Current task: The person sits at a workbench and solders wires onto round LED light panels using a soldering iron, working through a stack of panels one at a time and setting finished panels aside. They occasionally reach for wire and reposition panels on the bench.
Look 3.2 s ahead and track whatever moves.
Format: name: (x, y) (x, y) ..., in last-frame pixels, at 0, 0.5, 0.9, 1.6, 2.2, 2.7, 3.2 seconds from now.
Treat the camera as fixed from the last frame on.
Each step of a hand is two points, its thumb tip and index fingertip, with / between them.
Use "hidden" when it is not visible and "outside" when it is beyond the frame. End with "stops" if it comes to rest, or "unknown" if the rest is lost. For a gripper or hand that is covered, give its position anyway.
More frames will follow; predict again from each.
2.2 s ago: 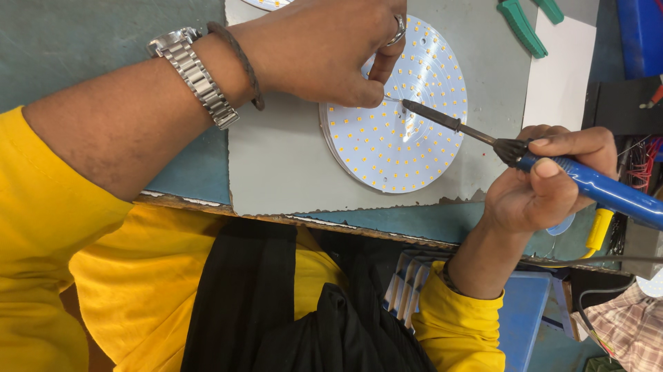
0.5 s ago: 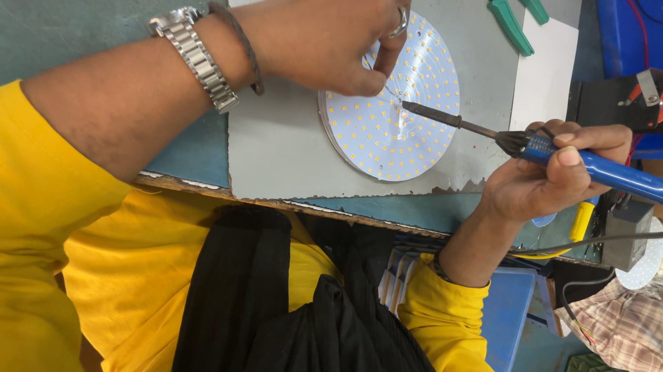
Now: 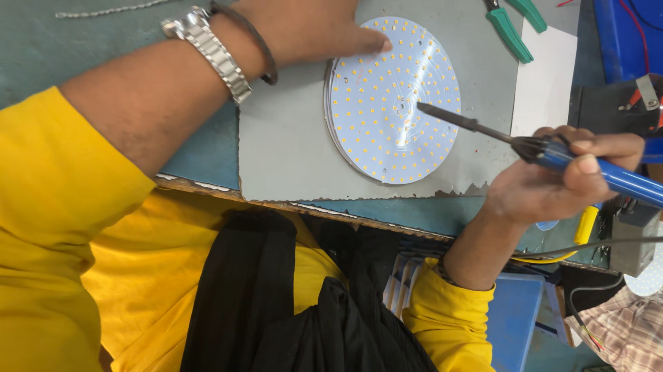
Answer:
blue soldering iron: (549, 154) (584, 151) (585, 139) (541, 127) (536, 131) (519, 131) (517, 133)
round LED panel: (396, 100) (395, 99) (400, 79) hidden hidden hidden hidden
twisted solder wire: (129, 7) (170, 22) outside outside (208, 0) outside outside
left hand: (380, 43)/(351, 19) (385, 60)/(366, 19) (402, 2)/outside unknown
right hand: (595, 164)/(589, 153) (630, 171)/(612, 155) (619, 170)/(597, 167) (577, 131)/(573, 123) (570, 135)/(567, 127) (549, 134)/(546, 125) (546, 137)/(547, 126)

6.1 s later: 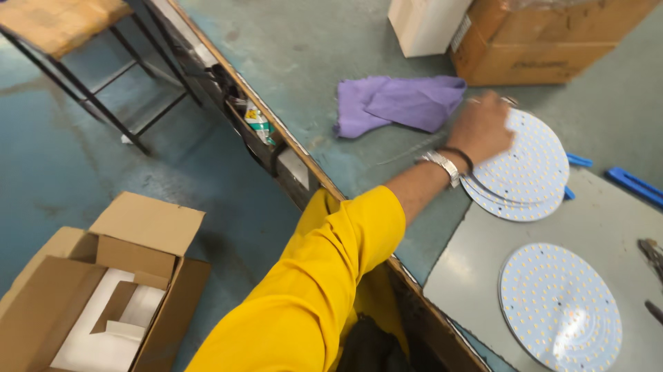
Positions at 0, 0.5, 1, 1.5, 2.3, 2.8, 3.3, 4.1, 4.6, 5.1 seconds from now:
round LED panel: (520, 156) (515, 191) stops
twisted solder wire: hidden hidden (461, 176) (446, 192) (476, 216) (475, 214) (476, 215) (469, 208) stops
left hand: (520, 131)/(517, 107) (593, 233)/(567, 233) (602, 208)/(583, 201) (574, 245)/(566, 240) (525, 298)/(516, 290) (524, 299)/(518, 291) (524, 300)/(520, 292) (524, 289)/(521, 280) (525, 292)/(522, 283) (532, 287)/(530, 279)

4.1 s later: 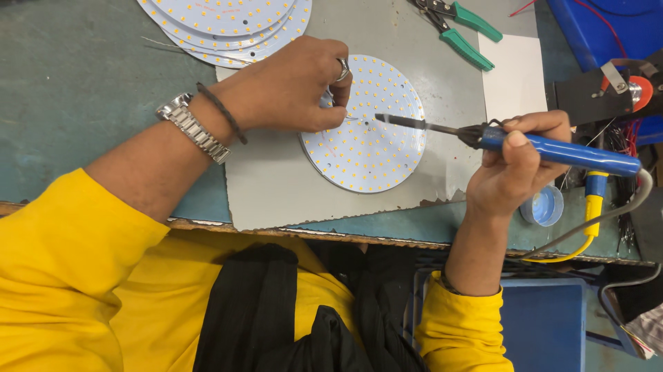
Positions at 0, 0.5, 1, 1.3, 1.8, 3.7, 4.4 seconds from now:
blue soldering iron: (497, 139) (480, 138) (495, 141) (483, 140) (526, 140) hidden outside
twisted solder wire: (230, 59) (234, 59) (233, 59) (229, 60) hidden (304, 17) hidden
left hand: (338, 112)/(333, 104) (341, 114)/(336, 105) (343, 105)/(338, 97) (342, 106)/(336, 98) (337, 89)/(328, 81) (283, 37)/(268, 31) (395, 346)/(396, 273)
right hand: (521, 136)/(518, 135) (497, 133)/(495, 132) (515, 137)/(515, 130) (500, 134)/(498, 131) (543, 141)/(543, 133) outside (470, 293)/(439, 278)

